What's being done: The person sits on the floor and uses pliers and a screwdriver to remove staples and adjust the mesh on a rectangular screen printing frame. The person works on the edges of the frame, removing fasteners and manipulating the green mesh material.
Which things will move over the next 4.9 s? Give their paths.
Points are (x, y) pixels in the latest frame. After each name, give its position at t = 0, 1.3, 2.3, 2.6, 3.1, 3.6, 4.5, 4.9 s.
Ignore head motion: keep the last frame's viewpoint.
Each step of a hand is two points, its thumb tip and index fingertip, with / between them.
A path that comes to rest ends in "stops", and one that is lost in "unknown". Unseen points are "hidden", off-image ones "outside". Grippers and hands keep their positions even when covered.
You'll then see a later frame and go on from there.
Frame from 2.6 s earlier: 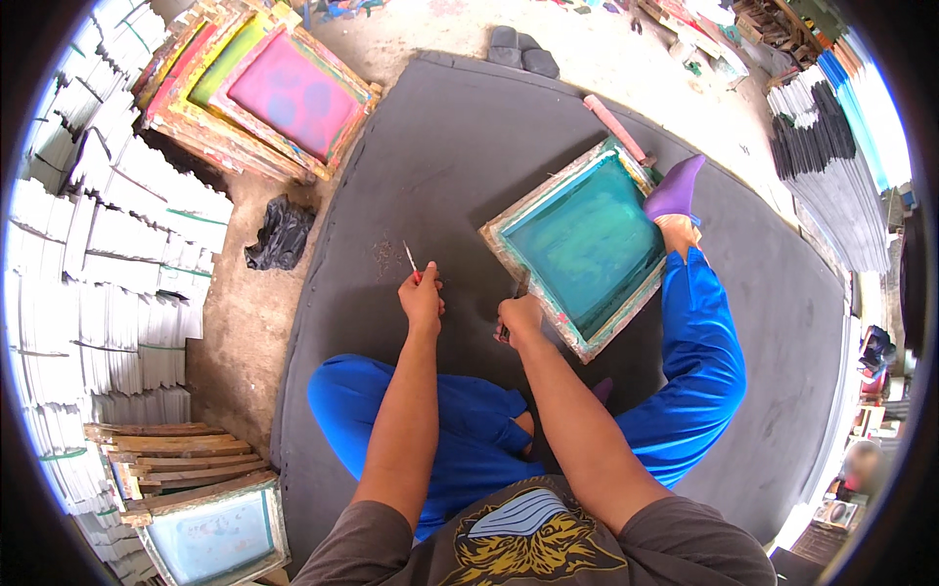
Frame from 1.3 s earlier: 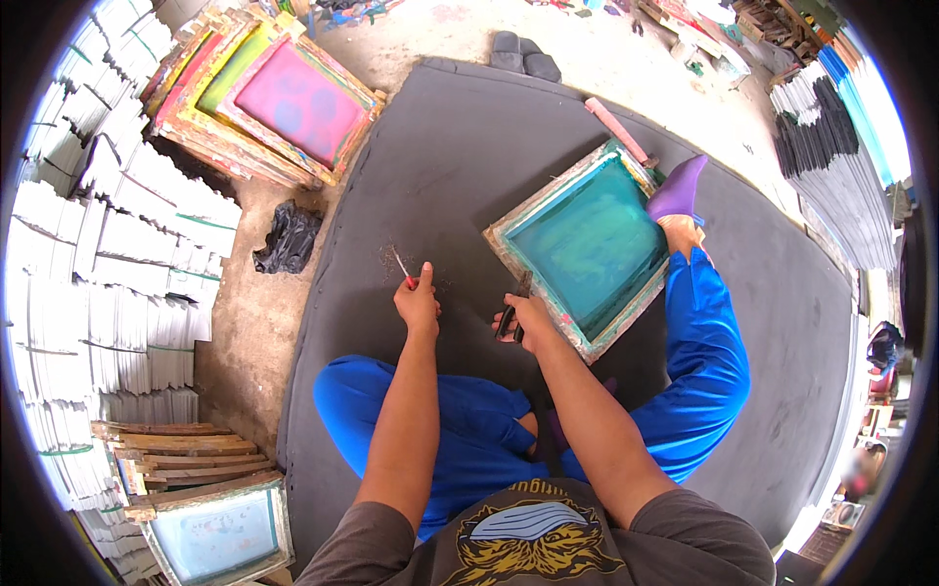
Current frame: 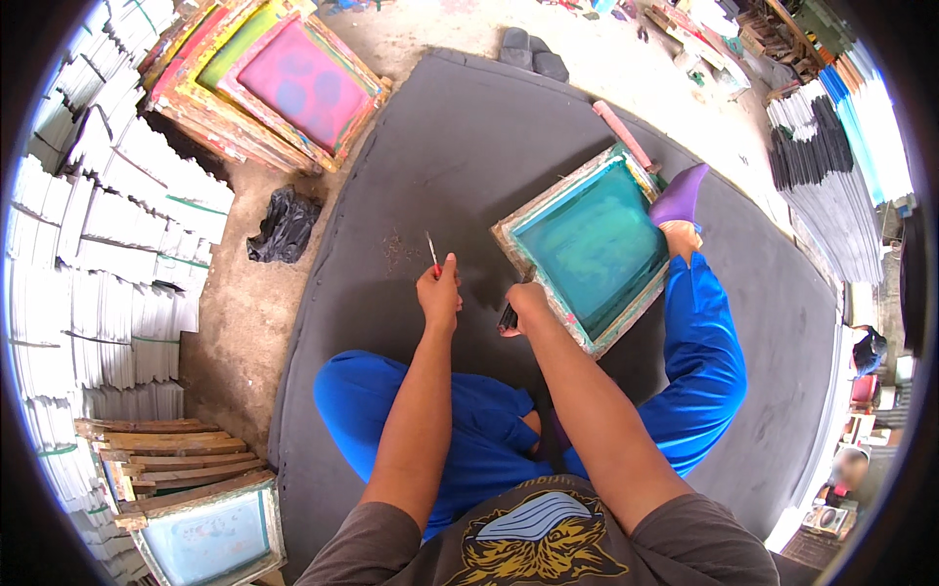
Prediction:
red-handled screwdriver: (436, 267) (406, 271) (428, 265) (445, 266) (488, 295) (476, 287) (449, 275) (435, 271)
black-handled pliers: (512, 308) (505, 310) (503, 298) (503, 295) (505, 308) (504, 306) (484, 312) (487, 311)
left hand: (450, 253)/(455, 274) (431, 259)/(429, 273) (444, 252)/(448, 268) (463, 260)/(465, 275) (501, 301)/(498, 313) (493, 291)/(491, 301) (470, 271)/(470, 278) (457, 266)/(454, 273)
right hand: (508, 292)/(513, 294) (502, 287)/(500, 295) (508, 283)/(507, 288) (510, 281)/(509, 287) (508, 291)/(501, 294) (508, 281)/(510, 293) (474, 311)/(469, 314) (478, 305)/(475, 307)

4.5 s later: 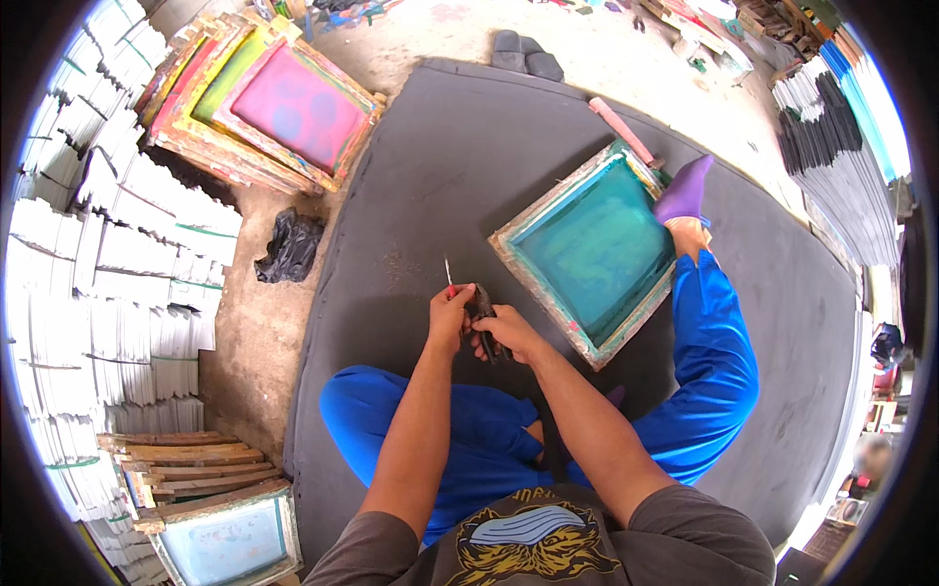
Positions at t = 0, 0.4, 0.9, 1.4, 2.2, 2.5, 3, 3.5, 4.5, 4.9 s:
red-handled screwdriver: (450, 287) (436, 284) (419, 284) (425, 284) (444, 283) (423, 285) (436, 283) (491, 302) (436, 291) (435, 287)
black-handled pliers: (486, 322) (491, 321) (511, 303) (499, 301) (476, 319) (478, 317) (475, 313) (534, 307) (510, 305) (501, 301)
left hand: (470, 282)/(472, 289) (458, 278)/(456, 285) (436, 269)/(440, 282) (439, 270)/(445, 281) (462, 276)/(464, 284) (442, 275)/(445, 282) (455, 275)/(456, 281) (485, 312)/(499, 278) (452, 292)/(417, 269) (454, 285)/(425, 270)
right hand: (476, 322)/(472, 325) (480, 316)/(479, 318) (507, 288)/(508, 290) (497, 284)/(501, 285) (467, 312)/(465, 318) (470, 308)/(463, 310) (467, 306)/(461, 305) (531, 297)/(526, 295) (506, 290)/(506, 290) (500, 282)/(499, 289)

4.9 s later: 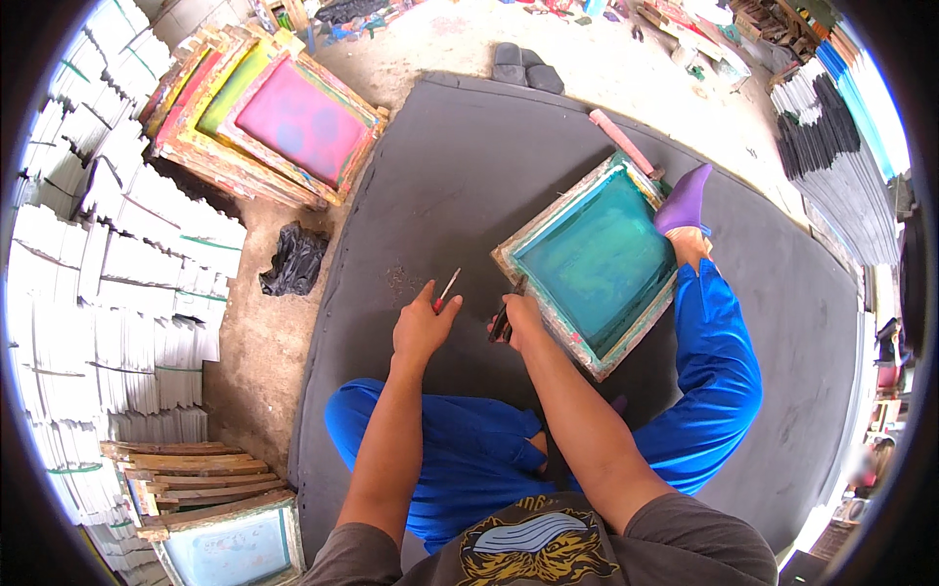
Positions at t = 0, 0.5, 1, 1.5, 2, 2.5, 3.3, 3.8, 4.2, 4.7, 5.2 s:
red-handled screwdriver: (440, 300) (468, 295) (475, 299) (473, 288) (442, 281) (430, 283) (449, 279) (462, 278) (462, 281) (462, 282) (446, 282)
black-handled pliers: (505, 314) (512, 315) (508, 313) (506, 320) (465, 328) (508, 316) (516, 313) (523, 313) (521, 311) (510, 312) (461, 322)
left hand: (459, 298)/(429, 283) (484, 296)/(458, 281) (491, 302)/(469, 286) (487, 290)/(478, 285) (453, 285)/(451, 288) (444, 288)/(430, 299) (465, 281)/(451, 298) (478, 279)/(465, 297) (477, 281)/(458, 301) (475, 282)/(460, 301) (455, 285)/(452, 288)
right hand: (504, 295)/(503, 301) (515, 296)/(514, 296) (507, 295)/(507, 294) (507, 298)/(510, 295) (451, 319)/(446, 321) (504, 294)/(509, 300) (510, 293)/(512, 295) (519, 297)/(520, 300) (515, 292)/(520, 296) (505, 289)/(510, 294) (448, 315)/(447, 322)

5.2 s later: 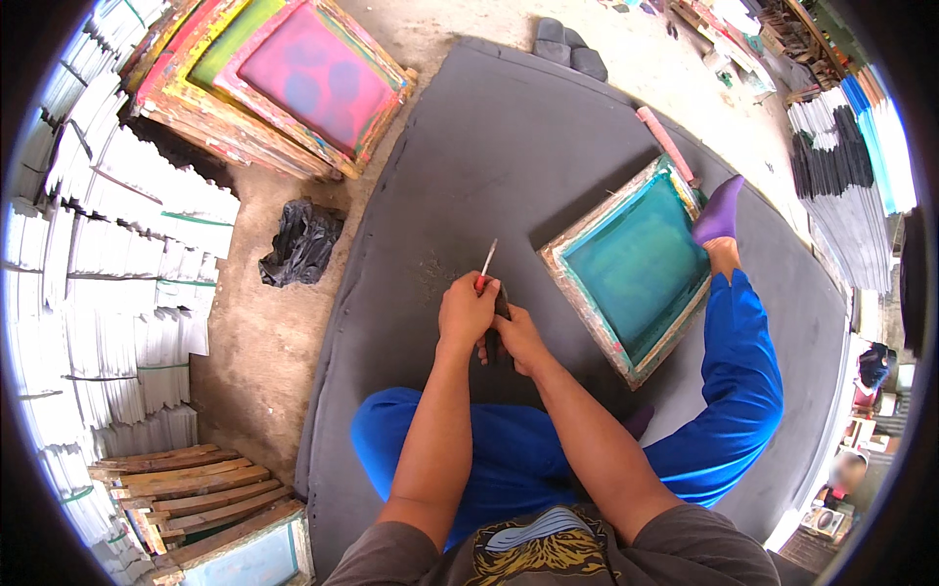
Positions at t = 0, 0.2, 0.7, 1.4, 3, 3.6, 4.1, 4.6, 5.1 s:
red-handled screwdriver: (483, 277) (470, 272) (465, 272) (479, 271) (531, 303) (534, 309) (532, 312) (513, 295) (488, 282)
black-handled pliers: (497, 322) (494, 318) (558, 310) (560, 308) (557, 308) (552, 309) (549, 311) (555, 307) (511, 322)
left hand: (494, 281)/(487, 283) (483, 277)/(477, 282) (485, 270)/(469, 289) (498, 269)/(482, 291) (536, 306)/(527, 306) (540, 327)/(542, 330) (542, 325)/(547, 329) (529, 300)/(529, 307) (505, 281)/(503, 285)
right hand: (484, 314)/(481, 321) (481, 314)/(474, 322) (555, 294)/(553, 303) (555, 292)/(551, 295) (554, 288)/(550, 292) (551, 290)/(548, 295) (552, 288)/(554, 297) (549, 284)/(550, 294) (502, 314)/(495, 320)

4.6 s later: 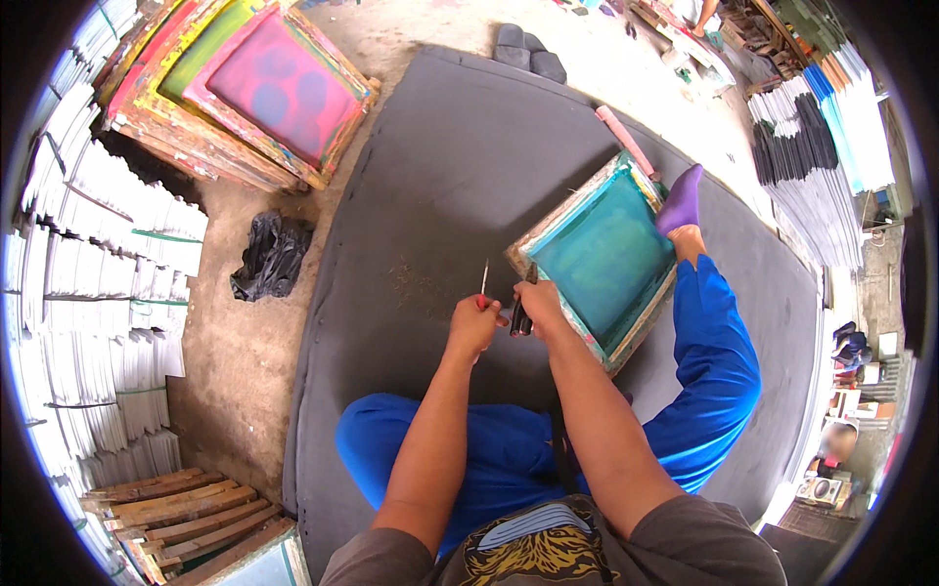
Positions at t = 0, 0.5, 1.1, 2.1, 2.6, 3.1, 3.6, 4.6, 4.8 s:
red-handled screwdriver: (481, 297) (456, 286) (416, 278) (426, 277) (431, 276) (430, 278) (447, 278) (413, 279) (415, 278)
black-handled pliers: (524, 306) (481, 323) (519, 325) (551, 301) (555, 292) (519, 310) (495, 311) (514, 303) (517, 300)
left hand: (497, 301)/(498, 308) (473, 284)/(471, 289) (436, 272)/(429, 290) (446, 268)/(439, 290) (450, 267)/(445, 291) (450, 270)/(445, 290) (470, 272)/(466, 290) (431, 271)/(423, 291) (436, 270)/(428, 291)
right hand: (516, 285)/(518, 294) (472, 317)/(466, 323) (508, 302)/(497, 310) (535, 283)/(521, 296) (538, 278)/(530, 296) (507, 296)/(509, 301) (488, 314)/(491, 317) (509, 278)/(486, 291) (514, 273)/(491, 286)

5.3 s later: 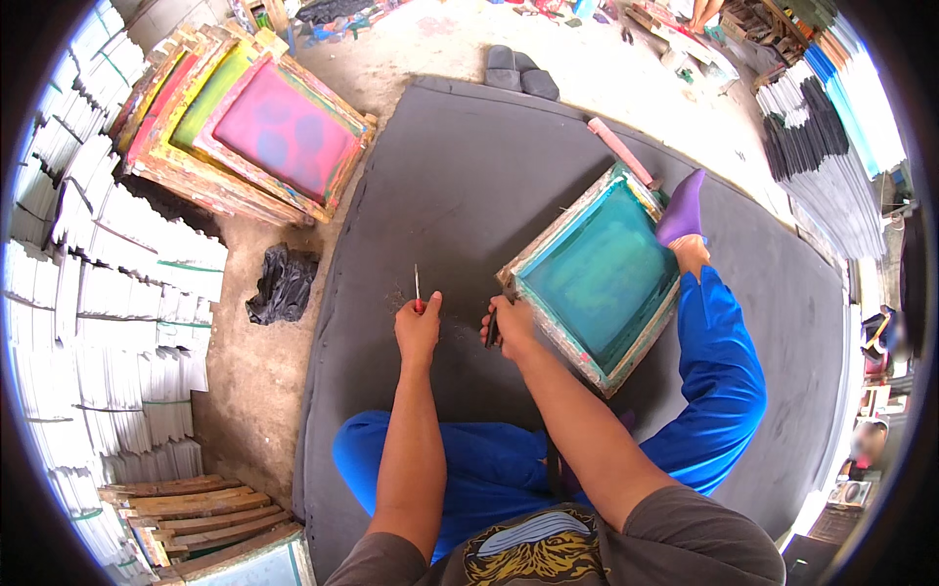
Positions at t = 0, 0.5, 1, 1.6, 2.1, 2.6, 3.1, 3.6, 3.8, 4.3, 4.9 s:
red-handled screwdriver: (418, 302) (430, 305) (399, 301) (387, 322) (387, 317) (391, 311) (485, 308) (570, 325) (565, 330) (570, 338) (539, 327)
black-handled pliers: (496, 319) (457, 352) (506, 344) (534, 363) stops
wooden screen printing frame with green mesh: (597, 275) (597, 275) (597, 275) (597, 275) (597, 275) (597, 275) (597, 275) (608, 271) (607, 269) (602, 293) (605, 297)
left hand: (438, 293)/(433, 314) (446, 301)/(447, 315) (420, 295)/(416, 311) (397, 317)/(404, 329) (397, 310)/(404, 319) (395, 304)/(408, 314) (490, 305)/(500, 309) (549, 339)/(539, 312) (544, 344)/(541, 309) (530, 360)/(530, 334) (491, 306)/(479, 297)
right hand: (495, 299)/(493, 308) (448, 341)/(450, 351) (496, 338)/(512, 332) (427, 343)/(464, 311) (419, 326)/(442, 289) (414, 352)/(423, 313) (495, 347)/(503, 328) (571, 337)/(577, 332) (568, 342)/(575, 339) (567, 354)/(574, 361) (544, 341)/(550, 328)

